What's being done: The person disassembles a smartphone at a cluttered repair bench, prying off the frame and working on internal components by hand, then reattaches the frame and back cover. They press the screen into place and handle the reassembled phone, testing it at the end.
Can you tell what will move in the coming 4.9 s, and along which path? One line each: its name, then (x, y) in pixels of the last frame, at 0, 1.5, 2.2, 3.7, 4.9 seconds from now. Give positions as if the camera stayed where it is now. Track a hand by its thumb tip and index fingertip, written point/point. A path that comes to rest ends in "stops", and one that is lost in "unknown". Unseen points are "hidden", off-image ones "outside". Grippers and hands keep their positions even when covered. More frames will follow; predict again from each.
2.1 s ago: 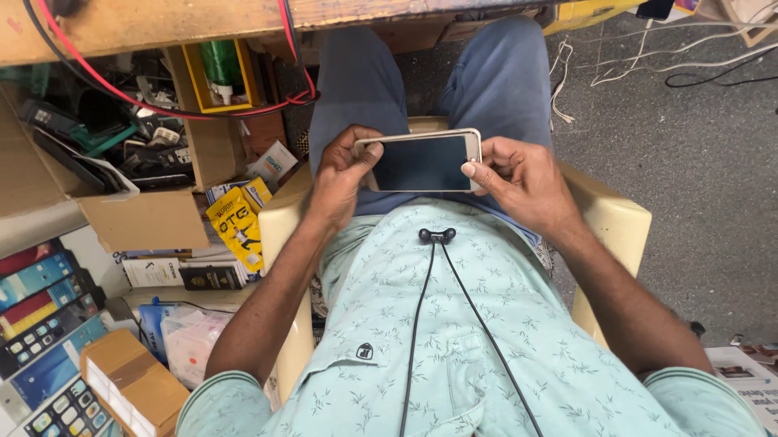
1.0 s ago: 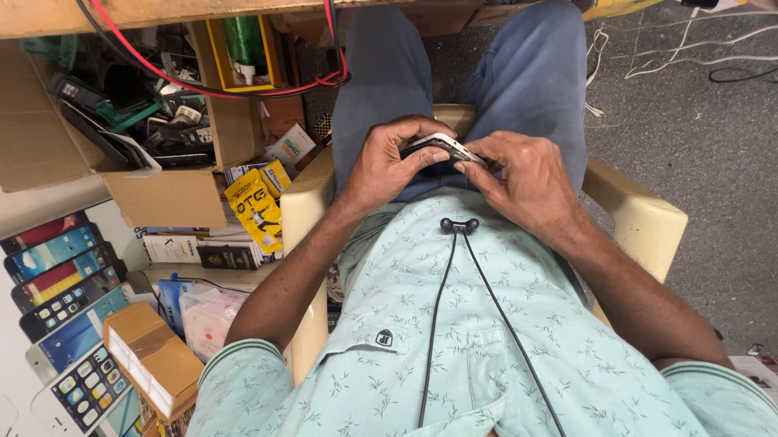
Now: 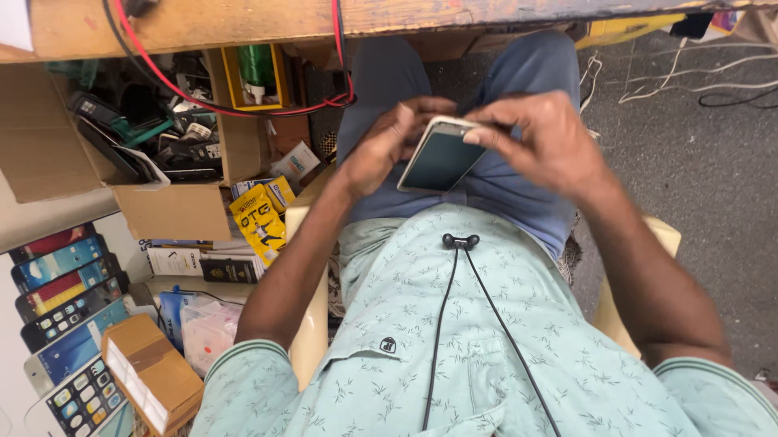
gold smartphone (screen and board assembly): (442, 155) (460, 155) (466, 156) (457, 152) outside
silver phone middle frame: (440, 153) (443, 167) (446, 166) (457, 152) outside
left hand: (412, 116)/(455, 114) (428, 114)/(464, 129) (430, 119)/(481, 113) (402, 100)/(482, 97) outside
right hand: (467, 137)/(468, 120) (438, 140)/(460, 106) (440, 145)/(463, 108) (471, 189)/(488, 122) outside

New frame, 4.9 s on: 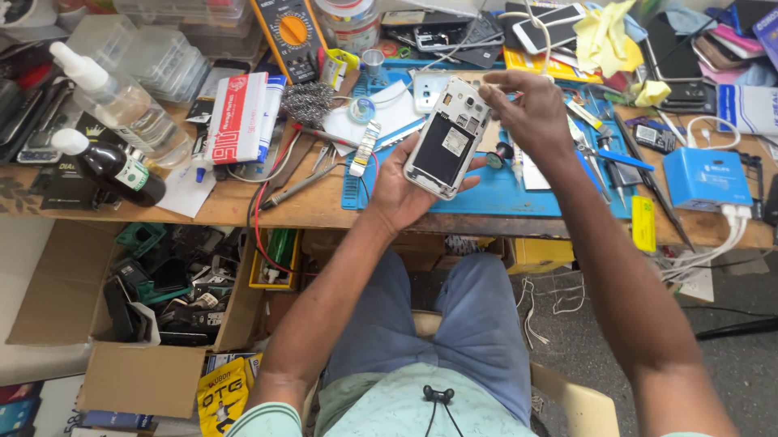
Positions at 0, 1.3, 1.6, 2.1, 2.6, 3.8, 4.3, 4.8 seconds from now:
gold smartphone (screen and board assembly): (447, 138) (459, 138) (462, 138) (462, 138) (463, 131) (425, 130) (424, 132) (431, 131)
silver phone middle frame: (447, 138) (459, 138) (462, 138) (462, 138) (463, 131) (427, 130) (424, 132) (431, 131)
left hand: (417, 134)/(454, 121) (488, 165)/(452, 112) (491, 164)/(454, 110) (491, 165)/(452, 109) (488, 159)/(457, 98) (384, 145)/(399, 112) (380, 143)/(409, 114) (400, 139)/(431, 110)
right hand: (484, 94)/(483, 90) (478, 130)/(466, 76) (474, 124)/(464, 72) (468, 111)/(460, 71) (480, 111)/(467, 68) (430, 182)/(471, 113) (425, 190)/(466, 123) (465, 180)/(470, 156)

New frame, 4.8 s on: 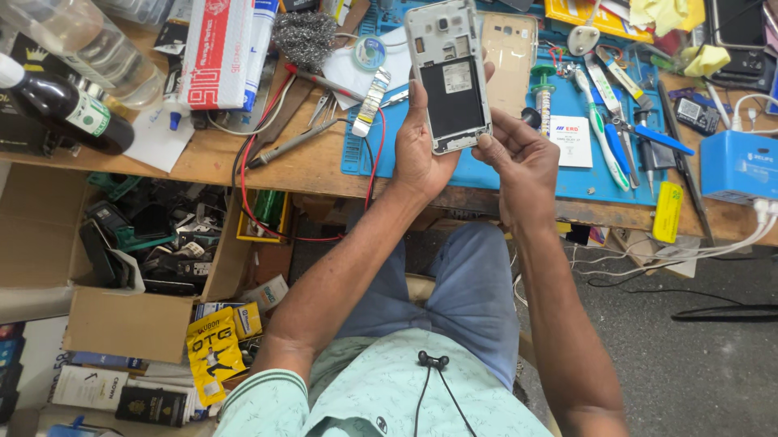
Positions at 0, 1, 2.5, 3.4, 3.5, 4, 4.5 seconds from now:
gold smartphone (screen and board assembly): (447, 76) (476, 102) (455, 106) (464, 126) (467, 130) (457, 107) (445, 114)
silver phone middle frame: (447, 76) (476, 102) (455, 106) (464, 126) (467, 130) (457, 107) (445, 114)
left hand: (412, 84)/(450, 50) (452, 81)/(456, 62) (398, 66)/(425, 41) (396, 69)/(446, 54) (398, 71)/(445, 59) (399, 77)/(432, 43) (401, 99)/(421, 68)
right hand: (479, 138)/(487, 110) (494, 130)/(495, 116) (462, 138)/(469, 121) (441, 85)/(435, 68) (434, 86)/(438, 71) (457, 155)/(473, 74) (459, 159)/(468, 81)

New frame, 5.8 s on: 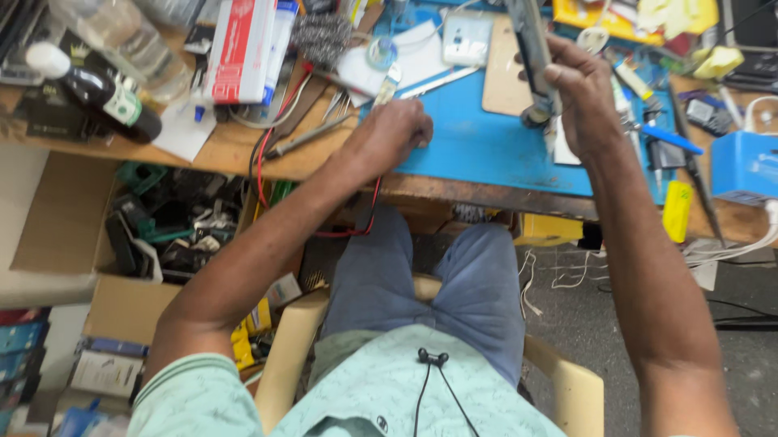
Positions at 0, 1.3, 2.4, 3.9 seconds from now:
gold smartphone (screen and board assembly): (532, 51) (474, 105) (481, 109) (471, 102)
silver phone middle frame: (535, 51) (468, 107) (465, 112) (482, 106)
left hand: (419, 138)/(424, 137) (473, 69)/(469, 53) (492, 86)/(483, 44) (432, 34)/(461, 38)
right hand: (550, 75)/(529, 39) (496, 114)/(496, 86) (493, 119)/(492, 84) (477, 112)/(487, 112)

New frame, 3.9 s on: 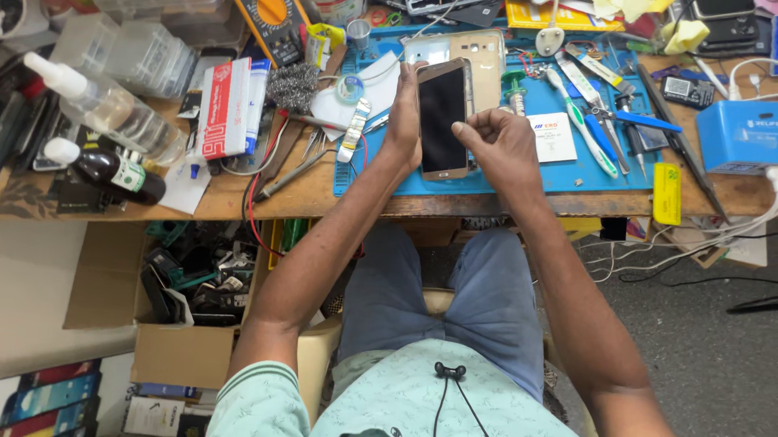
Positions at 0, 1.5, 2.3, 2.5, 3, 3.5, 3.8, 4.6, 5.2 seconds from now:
gold smartphone (screen and board assembly): (442, 120) (550, 133) stops
silver phone middle frame: (462, 119) (453, 102) (450, 106) (445, 110) (443, 113) (444, 112) (444, 111) (445, 113) (448, 122)
left hand: (402, 62)/(432, 60) (420, 121)/(423, 101) (415, 126)/(416, 106) (410, 127)/(410, 108) (400, 136)/(401, 114) (401, 136)/(401, 113) (400, 135)/(402, 114) (402, 136)/(403, 114) (407, 132)/(405, 112)
right hand: (455, 126)/(467, 124) (445, 133)/(441, 124) (446, 139)/(447, 132) (442, 140)/(433, 128) (437, 153)/(428, 135) (421, 151)/(417, 138) (422, 150)/(419, 141) (435, 156)/(424, 140) (470, 139)/(475, 107)

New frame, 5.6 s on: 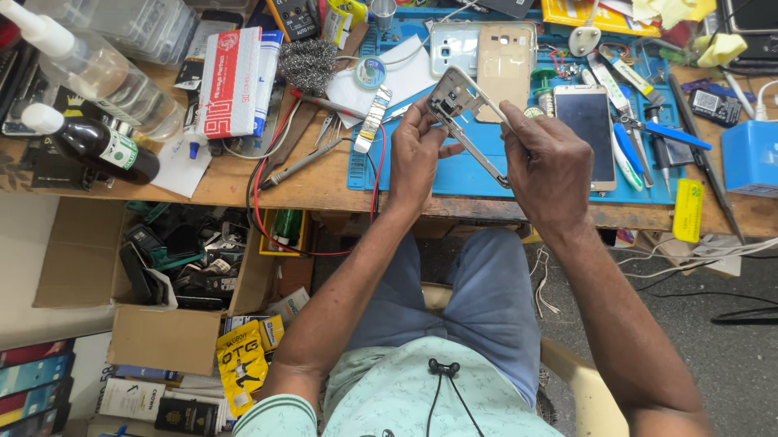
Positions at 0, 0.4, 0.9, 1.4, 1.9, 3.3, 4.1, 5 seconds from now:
gold smartphone (screen and board assembly): (586, 134) (586, 134) (586, 134) (586, 134) (586, 134) (588, 128) (630, 105) (511, 157)
silver phone middle frame: (477, 121) (463, 126) (472, 128) (467, 126) (467, 123) (480, 154) (493, 146) (478, 163)
left hand: (442, 125)/(445, 96) (445, 122)/(444, 103) (449, 124)/(448, 107) (445, 117)/(448, 110) (443, 115)/(450, 108) (411, 128)/(444, 98) (425, 119)/(442, 100) (420, 125)/(468, 96)
right hand: (504, 132)/(504, 104) (494, 146)/(486, 117) (498, 135)/(496, 108) (493, 142)/(487, 114) (496, 135)/(492, 109) (561, 175)/(612, 117) (677, 128)/(646, 101) (535, 209)/(527, 159)

